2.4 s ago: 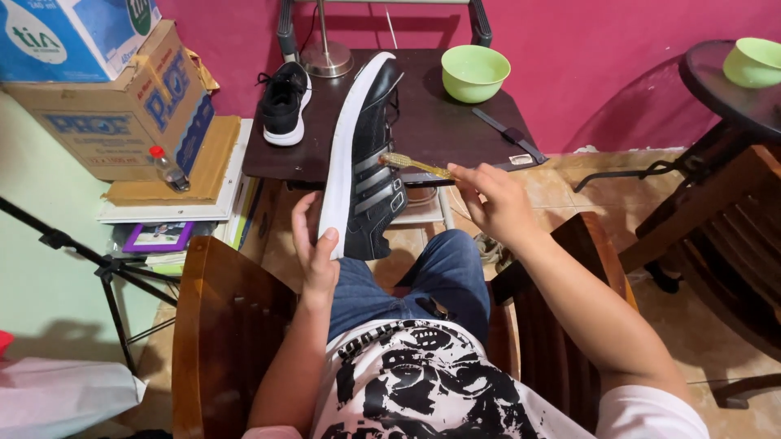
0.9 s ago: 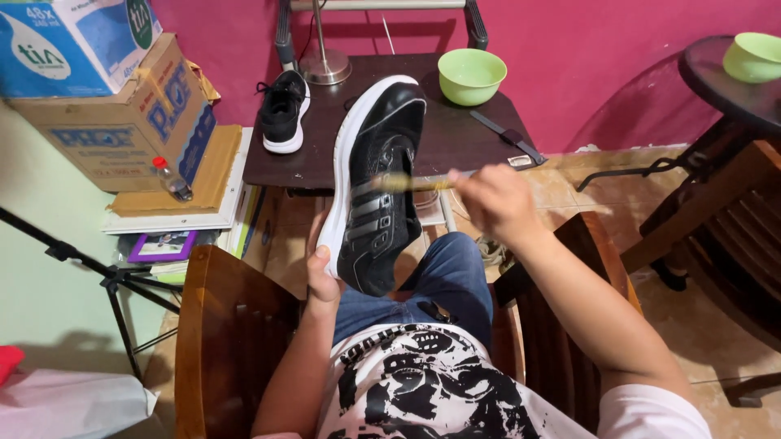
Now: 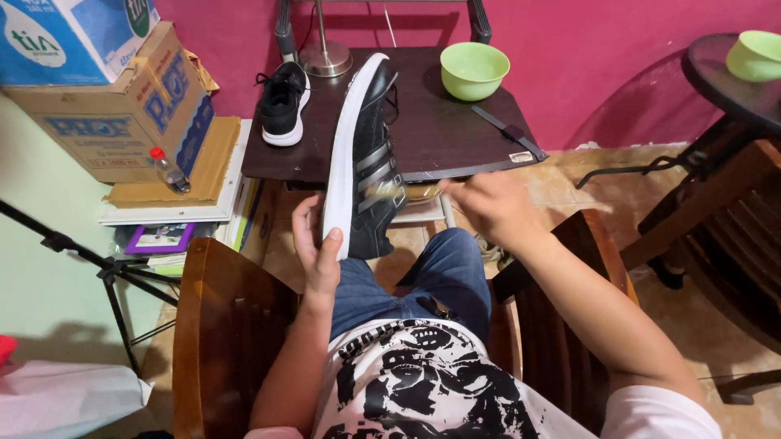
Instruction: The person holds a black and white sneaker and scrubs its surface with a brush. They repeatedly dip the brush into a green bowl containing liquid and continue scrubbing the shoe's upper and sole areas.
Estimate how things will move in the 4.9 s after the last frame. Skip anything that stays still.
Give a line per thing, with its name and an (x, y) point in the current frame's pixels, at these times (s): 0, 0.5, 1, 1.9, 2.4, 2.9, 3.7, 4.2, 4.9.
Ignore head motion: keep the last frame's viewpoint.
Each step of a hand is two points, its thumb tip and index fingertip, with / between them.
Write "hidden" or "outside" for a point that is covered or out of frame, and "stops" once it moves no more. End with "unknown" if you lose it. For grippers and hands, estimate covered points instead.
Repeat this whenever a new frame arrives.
black and white striped sneaker: (364, 161) (367, 158) (363, 163) (343, 159) (356, 119) (356, 118) (365, 150) (353, 145) (359, 129)
yellow toothbrush: (410, 190) (390, 189) (393, 170) (398, 185) (402, 133) (496, 31) (499, 22) (493, 51) (427, 65)
left hand: (339, 230)/(315, 197) (358, 223)/(319, 199) (361, 222)/(319, 198) (307, 226)/(297, 195) (322, 178)/(319, 155) (326, 169)/(318, 150) (334, 182)/(331, 170) (326, 187)/(319, 173) (340, 184)/(322, 164)
right hand: (460, 190)/(448, 189) (433, 198)/(418, 189) (432, 193)/(420, 181) (443, 193)/(431, 184) (444, 156)/(428, 138) (517, 43)/(512, 35) (512, 41)/(514, 31) (506, 74)/(509, 64) (457, 81)/(455, 75)

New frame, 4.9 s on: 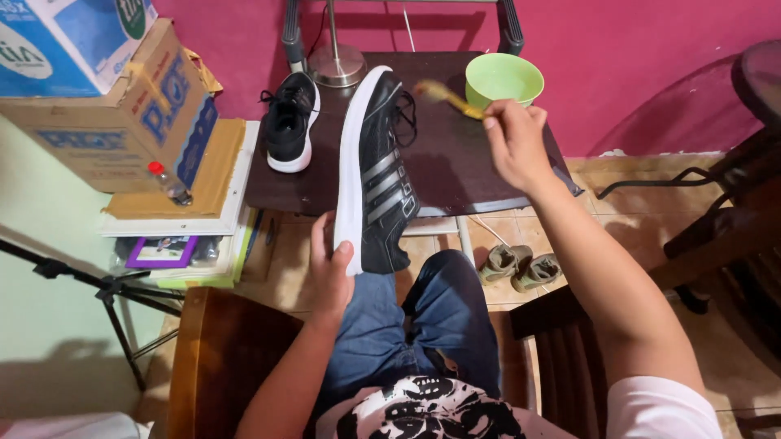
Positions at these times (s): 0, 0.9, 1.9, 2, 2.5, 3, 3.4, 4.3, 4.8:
black and white striped sneaker: (375, 174) (379, 208) (400, 226) (400, 229) (404, 226) (410, 233) (426, 254) (430, 249) (411, 232)
yellow toothbrush: (455, 101) (463, 218) (451, 286) (473, 253) (471, 254) (454, 273) (484, 260) (486, 256) (448, 285)
left hand: (352, 240)/(332, 211) (350, 286)/(332, 242) (377, 300)/(348, 258) (379, 300)/(352, 260) (384, 302)/(354, 263) (388, 308)/(357, 265) (376, 320)/(364, 269) (367, 307)/(368, 263) (406, 314)/(366, 267)
right hand: (489, 122)/(487, 115) (512, 223)/(508, 214) (504, 294)/(499, 287) (513, 278)/(512, 277) (511, 276)/(508, 272) (499, 287)/(495, 284) (517, 277)/(515, 274) (520, 275)/(513, 270) (496, 295)/(489, 290)

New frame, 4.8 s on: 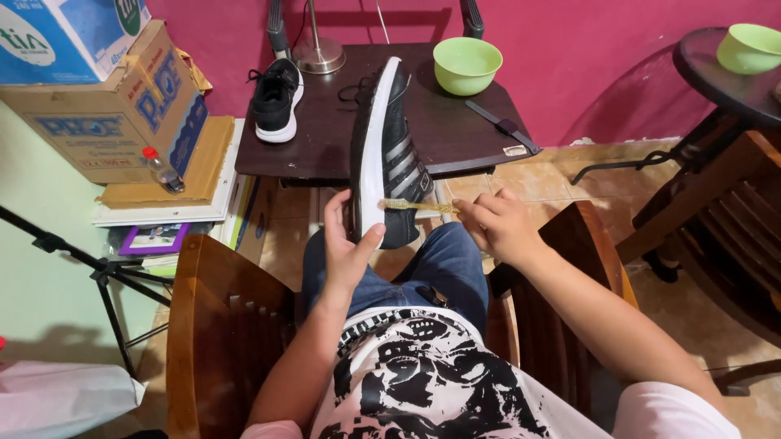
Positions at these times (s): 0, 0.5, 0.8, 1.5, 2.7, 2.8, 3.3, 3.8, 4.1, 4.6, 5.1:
black and white striped sneaker: (386, 156) (377, 152) (375, 150) (391, 163) (383, 160) (381, 158) (395, 176) (379, 154) stops
yellow toothbrush: (421, 206) (425, 204) (419, 206) (433, 201) (422, 212) (434, 198) (438, 195) (423, 209) (439, 189) (439, 196) (442, 179)
left hand: (385, 229)/(348, 194) (390, 229)/(341, 195) (393, 230)/(342, 195) (390, 231)/(351, 196) (383, 224)/(346, 194) (383, 224)/(345, 194) (387, 230)/(349, 190) (374, 220)/(341, 193) (365, 223)/(334, 192) (348, 224)/(328, 192) (353, 224)/(332, 192)
right hand: (464, 211)/(457, 206) (462, 215)/(457, 212) (461, 216)/(461, 216) (469, 215)/(472, 214) (464, 222)/(459, 221) (467, 213)/(469, 220) (478, 205)/(483, 210) (460, 219)/(456, 213) (476, 206)/(476, 212) (475, 208)/(469, 204) (479, 201)/(475, 191)

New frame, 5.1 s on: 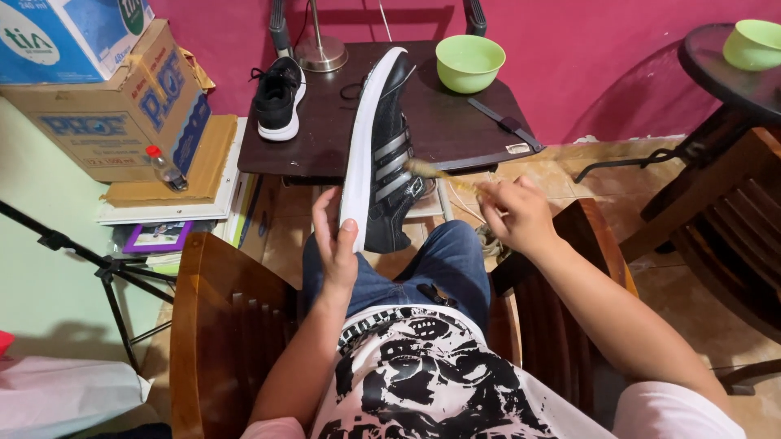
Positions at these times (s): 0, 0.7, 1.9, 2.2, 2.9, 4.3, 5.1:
black and white striped sneaker: (378, 154) (397, 167) (395, 161) (383, 160) (376, 157) (405, 179) (391, 165)
yellow toothbrush: (444, 176) (437, 203) (445, 170) (433, 189) (428, 197) (430, 184) (432, 185)
left hand: (354, 221)/(334, 189) (355, 226)/(347, 192) (380, 225)/(351, 193) (381, 221)/(342, 192) (376, 218)/(339, 193) (404, 237)/(365, 194) (378, 217)/(349, 190)
right hand: (481, 197)/(477, 187) (477, 210)/(472, 204) (476, 197)/(473, 183) (466, 209)/(463, 202) (465, 212)/(463, 208) (466, 210)/(459, 197) (468, 213)/(463, 199)

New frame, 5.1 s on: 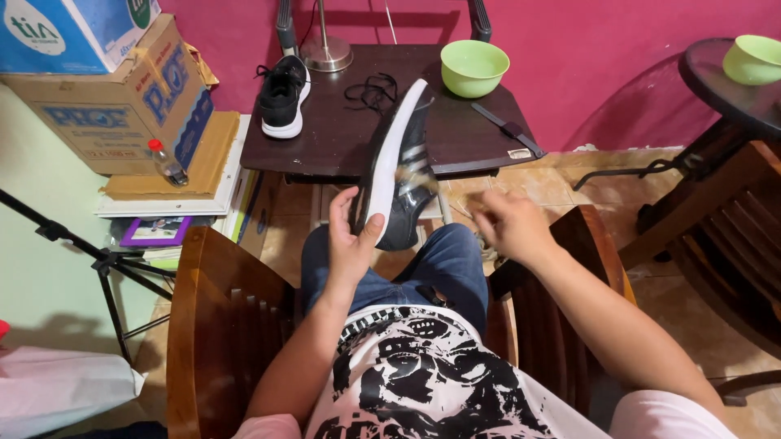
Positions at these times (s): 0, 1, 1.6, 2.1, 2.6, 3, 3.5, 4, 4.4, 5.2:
black and white striped sneaker: (398, 166) (381, 149) (383, 151) (401, 170) (408, 176) (407, 177) (409, 179) (400, 163) (390, 156) (398, 160)
yellow toothbrush: (437, 187) (435, 198) (441, 191) (436, 213) (446, 200) (466, 168) (461, 170) (437, 204) (438, 192) (434, 186)
left hand: (383, 217)/(355, 190) (358, 218)/(333, 187) (360, 223)/(336, 188) (345, 225)/(350, 192) (338, 218)/(355, 188) (339, 219)/(359, 188) (341, 219)/(361, 189) (367, 226)/(347, 192) (382, 226)/(349, 195) (389, 228)/(358, 198)
right hand: (473, 216)/(468, 202) (469, 216)/(467, 209) (472, 212)/(469, 202) (472, 221)/(467, 216) (479, 213)/(473, 206) (494, 194)/(493, 186) (491, 197)/(489, 189) (480, 211)/(476, 207) (479, 207)/(473, 201) (465, 213)/(461, 201)

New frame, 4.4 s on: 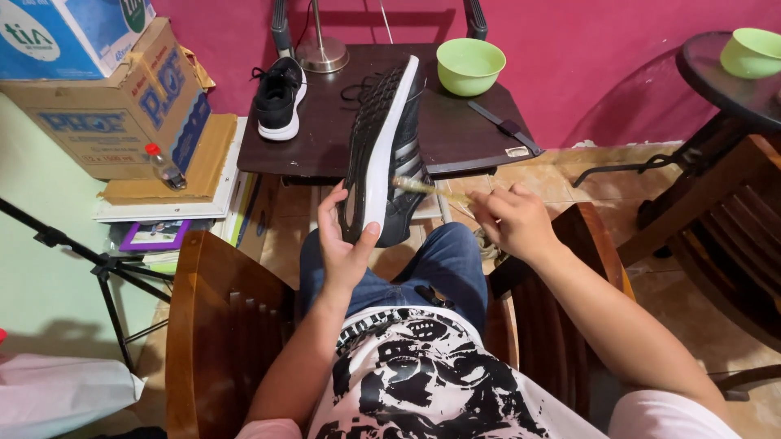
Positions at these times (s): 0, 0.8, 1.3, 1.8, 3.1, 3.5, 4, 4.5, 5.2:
black and white striped sneaker: (384, 155) (393, 158) (405, 167) (402, 170) (387, 160) (392, 168) (395, 166) (388, 159) (383, 158)
yellow toothbrush: (434, 190) (430, 184) (428, 193) (421, 188) (446, 173) (442, 200) (448, 183) (440, 177) (442, 193)
left hand: (378, 225)/(344, 194) (385, 227)/(354, 197) (394, 230)/(361, 197) (394, 227)/(360, 195) (344, 218)/(332, 187) (328, 220)/(340, 188) (342, 221)/(339, 188) (370, 225)/(341, 192) (371, 226)/(339, 194)
right hand: (475, 205)/(469, 199) (462, 211)/(457, 198) (462, 215)/(459, 205) (457, 217)/(456, 215) (476, 201)/(473, 189) (473, 214)/(469, 208) (482, 204)/(481, 204) (478, 201)/(475, 195) (475, 211)/(479, 214)

